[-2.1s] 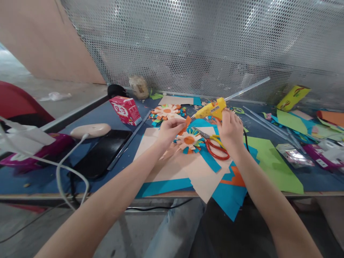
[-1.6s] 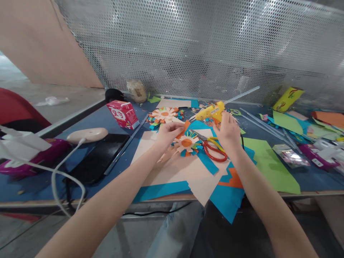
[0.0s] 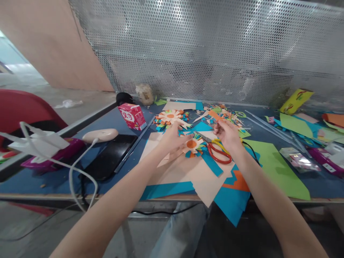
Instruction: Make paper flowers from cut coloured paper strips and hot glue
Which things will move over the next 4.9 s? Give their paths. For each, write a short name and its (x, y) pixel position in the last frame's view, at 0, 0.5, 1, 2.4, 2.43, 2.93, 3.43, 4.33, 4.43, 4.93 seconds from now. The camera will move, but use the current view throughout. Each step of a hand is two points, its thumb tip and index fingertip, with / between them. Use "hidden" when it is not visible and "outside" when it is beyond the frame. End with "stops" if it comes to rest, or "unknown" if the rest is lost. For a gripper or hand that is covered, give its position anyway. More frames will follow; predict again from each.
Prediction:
orange paper strip: (217, 118) (214, 122) (226, 126) (205, 138) (205, 138) (209, 139) (202, 117) (207, 118) (206, 118) (198, 112)
layered paper flower with orange centre: (191, 144) (192, 146) (195, 128) (192, 125) (192, 125) (196, 130) (202, 141) (204, 142) (203, 142) (199, 138)
left hand: (194, 135)/(187, 127) (192, 144)/(186, 135) (193, 134)/(194, 136) (188, 131)/(192, 134) (188, 132)/(193, 134) (192, 133)/(194, 133) unknown
right hand: (217, 121)/(218, 124) (213, 124)/(216, 127) (223, 126)/(219, 123) (210, 137)/(204, 138) (210, 138)/(204, 138) (209, 141)/(209, 124) (206, 134)/(206, 126) (203, 136)/(205, 127) (203, 135)/(206, 126) (219, 122)/(216, 117)

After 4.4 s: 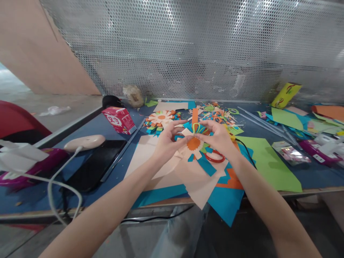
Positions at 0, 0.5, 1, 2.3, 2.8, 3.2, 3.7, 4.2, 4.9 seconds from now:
yellow hot glue gun: (232, 135) hidden hidden hidden hidden (220, 129) (222, 119) (207, 112) (208, 111)
orange paper strip: (195, 117) (186, 111) (187, 112) (200, 151) (194, 137) (198, 137) (194, 134) stops
layered paper flower with orange centre: (193, 143) (189, 138) (190, 139) (187, 130) (184, 128) (182, 128) (178, 126) stops
left hand: (192, 137)/(186, 123) (187, 132)/(178, 120) (187, 133)/(180, 119) (182, 142)/(191, 144) (181, 135)/(190, 132) (180, 135)/(186, 134) (179, 135)/(180, 137) (178, 135)/(177, 138) (178, 134)/(176, 138)
right hand: (193, 135)/(196, 126) (209, 121)/(206, 115) (209, 120)/(206, 115) (202, 127)/(206, 121) (209, 126)/(210, 127) (221, 126)/(233, 126) (222, 125)/(228, 120) (212, 124)/(215, 111) (213, 122)/(214, 110)

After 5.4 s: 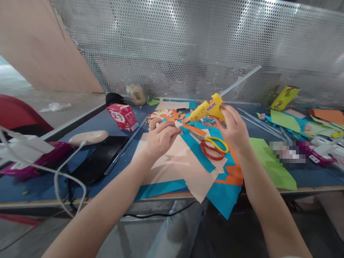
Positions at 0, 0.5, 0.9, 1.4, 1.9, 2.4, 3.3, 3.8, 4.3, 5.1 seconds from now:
yellow hot glue gun: (210, 109) (210, 110) (212, 109) (225, 114) (229, 133) stops
orange paper strip: (195, 130) (194, 130) (192, 130) (183, 118) (173, 104) (180, 109) (183, 147) (185, 146) (178, 123) hidden
layered paper flower with orange centre: (178, 125) (177, 124) (176, 124) (179, 124) (186, 128) (191, 131) (190, 138) (191, 137) (191, 135) (192, 134)
left hand: (180, 130)/(178, 133) (179, 130)/(177, 132) (176, 128)/(176, 131) (176, 125)/(165, 117) (180, 125)/(169, 119) (187, 136)/(176, 116) (180, 145)/(181, 143) (179, 147)/(181, 149) (183, 131)/(179, 120) (175, 120)/(179, 120)
right hand: (216, 119)/(216, 109) (216, 120)/(216, 109) (218, 119)/(217, 110) (223, 119)/(227, 120) (196, 131)/(199, 123) (195, 131)/(200, 133) (201, 143)/(196, 142) (205, 142)/(199, 140) (196, 135)/(204, 134) (195, 132)/(206, 132)

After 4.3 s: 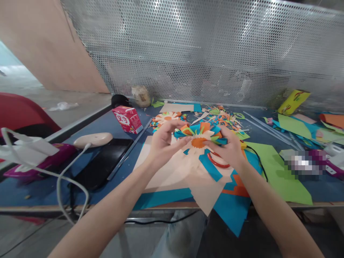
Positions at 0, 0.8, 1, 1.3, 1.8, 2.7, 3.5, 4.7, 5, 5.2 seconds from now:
orange paper strip: (185, 129) hidden hidden hidden hidden (189, 152) hidden (190, 136) (193, 141) (190, 145)
layered paper flower with orange centre: (199, 141) (199, 140) (200, 139) (199, 139) (200, 138) (200, 144) (199, 142) (202, 137) (206, 133) (201, 136)
left hand: (191, 138)/(186, 126) (182, 125)/(186, 125) (182, 126)/(186, 127) (185, 132)/(189, 128) (192, 143)/(192, 132) (192, 156)/(195, 147) (190, 139)/(185, 117) (191, 141)/(188, 113) (189, 136)/(190, 126) (192, 141)/(189, 131)
right hand: (204, 141)/(212, 140) (203, 138)/(214, 138) (204, 137)/(215, 138) (204, 137)/(215, 138) (205, 138)/(211, 137) (212, 152)/(207, 150) (204, 141)/(213, 141) (208, 138)/(208, 136) (212, 144)/(210, 151) (207, 147)/(206, 154)

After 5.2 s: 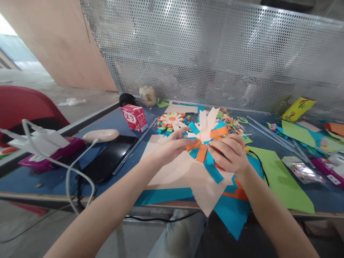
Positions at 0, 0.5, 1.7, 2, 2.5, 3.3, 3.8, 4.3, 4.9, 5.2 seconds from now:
layered paper flower with orange centre: (205, 138) (204, 138) (203, 138) (203, 137) (204, 139) (200, 144) stops
left hand: (197, 142)/(193, 132) (197, 144)/(193, 130) (197, 142)/(192, 131) (194, 140)/(190, 129) (183, 124)/(186, 118) (193, 133)/(191, 123) (193, 133)/(188, 124) (189, 131)/(186, 118) (189, 133)/(196, 122) (188, 134)/(196, 121)
right hand: (211, 148)/(209, 156) (211, 147)/(208, 154) (209, 149)/(207, 154) (211, 147)/(207, 152) (211, 136)/(216, 139) (206, 139)/(209, 140) (203, 140)/(213, 144) stops

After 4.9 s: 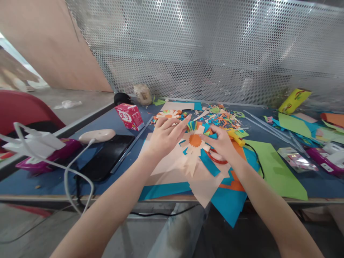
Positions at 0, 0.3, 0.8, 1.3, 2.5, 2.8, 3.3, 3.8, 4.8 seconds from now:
left hand: (184, 129)/(191, 117) (183, 130)/(190, 116) (183, 130)/(191, 116) (183, 130)/(189, 120) (181, 122)/(179, 110) (181, 127)/(180, 111) (183, 131)/(188, 115) (183, 131)/(189, 114) (183, 131)/(185, 113)

